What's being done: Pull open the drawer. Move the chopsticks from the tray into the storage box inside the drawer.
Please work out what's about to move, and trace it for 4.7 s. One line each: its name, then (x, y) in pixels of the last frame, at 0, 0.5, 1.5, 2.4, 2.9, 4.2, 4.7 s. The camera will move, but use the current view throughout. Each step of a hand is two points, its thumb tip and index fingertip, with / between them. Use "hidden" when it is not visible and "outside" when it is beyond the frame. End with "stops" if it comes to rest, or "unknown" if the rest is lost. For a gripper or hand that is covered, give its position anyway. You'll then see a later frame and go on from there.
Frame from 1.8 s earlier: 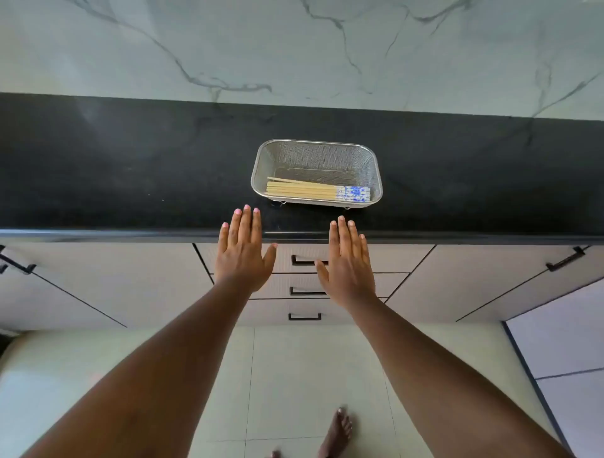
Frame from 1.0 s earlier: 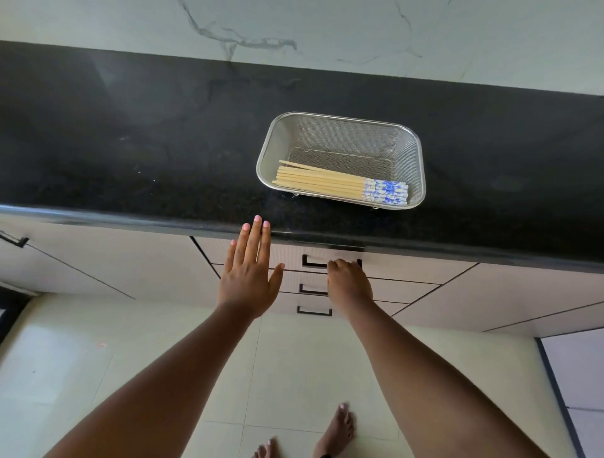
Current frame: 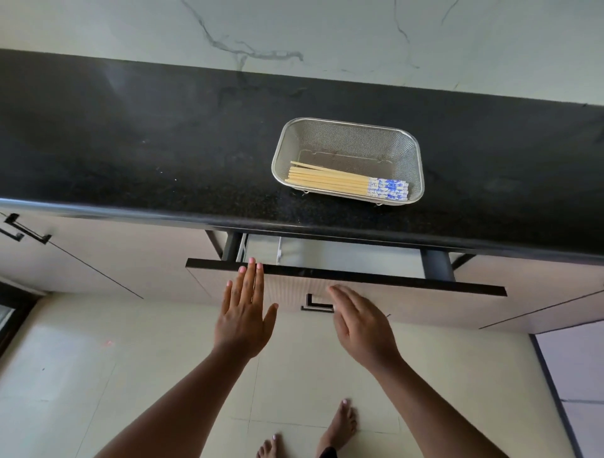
bunch of wooden chopsticks with blue-white ends: hidden hidden hidden hidden (340, 173) (344, 173) (274, 288)
left hand: (274, 304)/(255, 267) (269, 341)/(248, 299) (269, 381)/(242, 338) (219, 217)/(201, 189) (213, 203)/(199, 185) (225, 211)/(218, 188) (225, 210)/(217, 187)
right hand: (339, 306)/(334, 287) (363, 334)/(374, 303) (367, 382)/(377, 343) (376, 214)/(387, 186) (358, 174)/(358, 164) (352, 184)/(357, 189) (273, 294)/(274, 299)

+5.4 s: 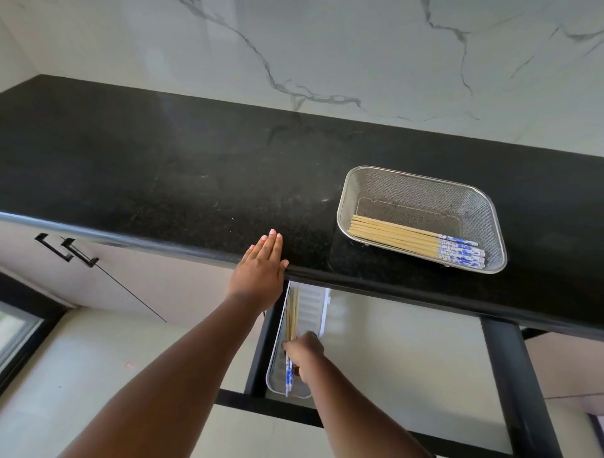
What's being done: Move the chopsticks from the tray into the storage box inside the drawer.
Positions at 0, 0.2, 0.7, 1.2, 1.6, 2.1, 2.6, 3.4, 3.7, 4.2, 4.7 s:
bunch of wooden chopsticks with blue-white ends: (291, 342) (293, 338) (293, 332) (289, 343) (286, 356) (286, 364) stops
right hand: (287, 346)/(295, 345) (283, 341)/(287, 342) (288, 342)/(295, 340) (298, 357)/(297, 346) (296, 367)/(294, 359) (298, 378)/(303, 353) (294, 389)/(308, 351) (297, 381)/(299, 358) (350, 262)/(343, 268) (430, 244)/(426, 236) (431, 237)/(429, 235)

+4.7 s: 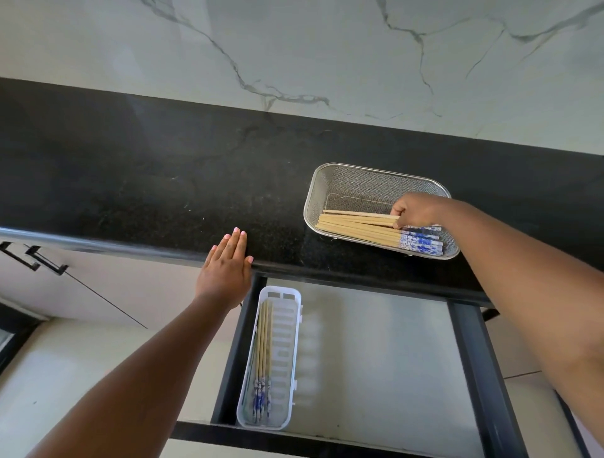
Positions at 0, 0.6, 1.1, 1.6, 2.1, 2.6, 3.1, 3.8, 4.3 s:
bunch of wooden chopsticks with blue-white ends: (383, 220) (338, 287) (281, 362) (272, 359) (274, 360) stops
right hand: (394, 228)/(392, 227) (362, 306)/(359, 308) (289, 366)/(288, 358) (279, 360)/(280, 351) (273, 375)/(286, 355) (287, 365)/(287, 362) (265, 392)/(268, 385) (364, 210)/(355, 213) (397, 242)/(393, 240)

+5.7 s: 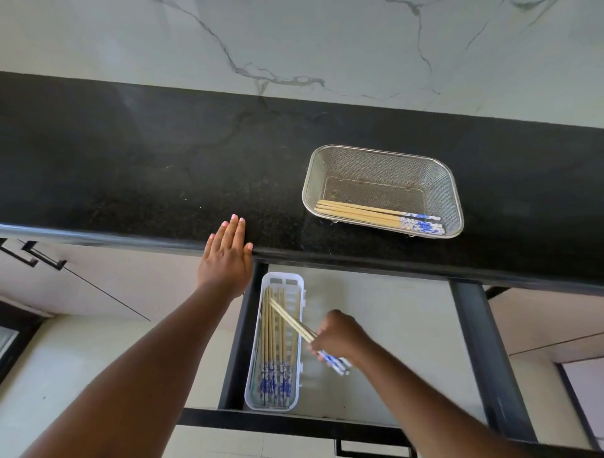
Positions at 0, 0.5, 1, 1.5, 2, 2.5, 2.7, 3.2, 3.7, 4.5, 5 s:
bunch of wooden chopsticks with blue-white ends: (310, 336) (278, 344) hidden hidden hidden hidden hidden hidden hidden hidden hidden
bunch of wooden chopsticks with blue-white ends: (380, 214) (380, 214) (380, 214) (381, 214) (380, 209) (388, 188) (359, 247) (294, 339) (285, 342) (284, 342) hidden
right hand: (313, 350)/(321, 347) (278, 356)/(281, 345) (313, 272)/(305, 267) (387, 223)/(387, 215) (388, 218)/(387, 214) (392, 203)/(390, 202) (371, 263)/(366, 267) (292, 345)/(297, 340) (289, 337)/(286, 338) (271, 363)/(275, 333) (272, 349)/(271, 351)

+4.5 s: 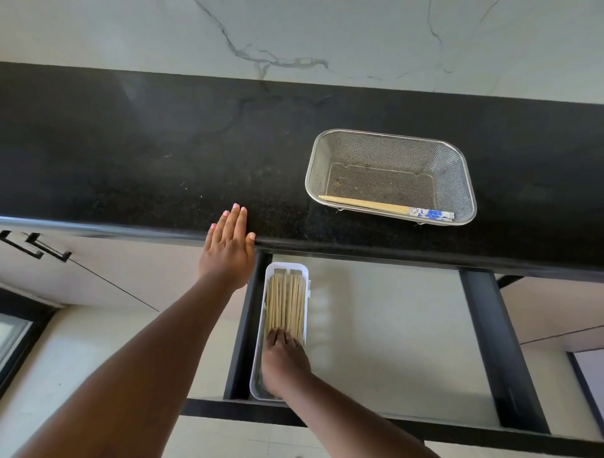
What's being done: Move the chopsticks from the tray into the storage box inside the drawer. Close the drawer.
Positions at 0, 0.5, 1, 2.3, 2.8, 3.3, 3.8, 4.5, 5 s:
wide drawer with black handle: (380, 425) (380, 425) (380, 425) (380, 425) (380, 425) (380, 425) (380, 425) (380, 425) (386, 390)
bunch of wooden chopsticks with blue-white ends: (387, 208) (387, 208) (387, 208) (289, 332) (288, 331) hidden hidden hidden hidden
left hand: (249, 233)/(239, 209) (249, 233)/(239, 208) (250, 234)/(240, 208) (248, 232)/(238, 208) (249, 233)/(238, 208) (250, 233)/(239, 209) (268, 267)/(253, 233) (303, 455)/(291, 399) (304, 417)/(298, 364)
right hand: (276, 353)/(279, 324) (276, 340)/(275, 342) (397, 201)/(395, 202) (287, 336)/(293, 330) (294, 332)/(289, 328) (279, 344)/(281, 322) (349, 345)/(361, 312) (389, 436)/(392, 383) (392, 434)/(401, 421)

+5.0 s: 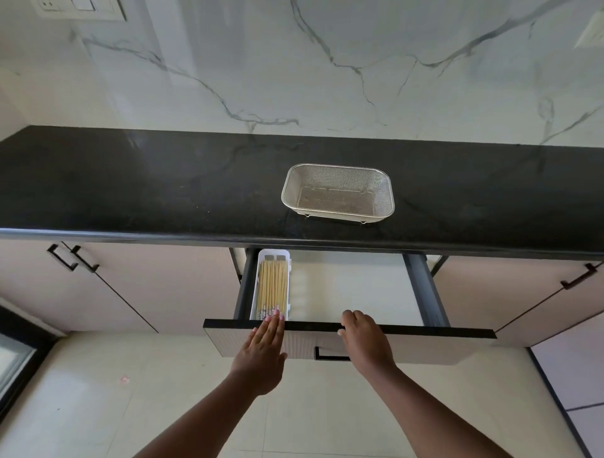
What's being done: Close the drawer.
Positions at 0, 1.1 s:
wide drawer with black handle: (345, 337) (340, 269)
left hand: (285, 348)/(280, 312) (298, 295)/(294, 264)
right hand: (347, 359)/(350, 343) (351, 288)/(351, 257)

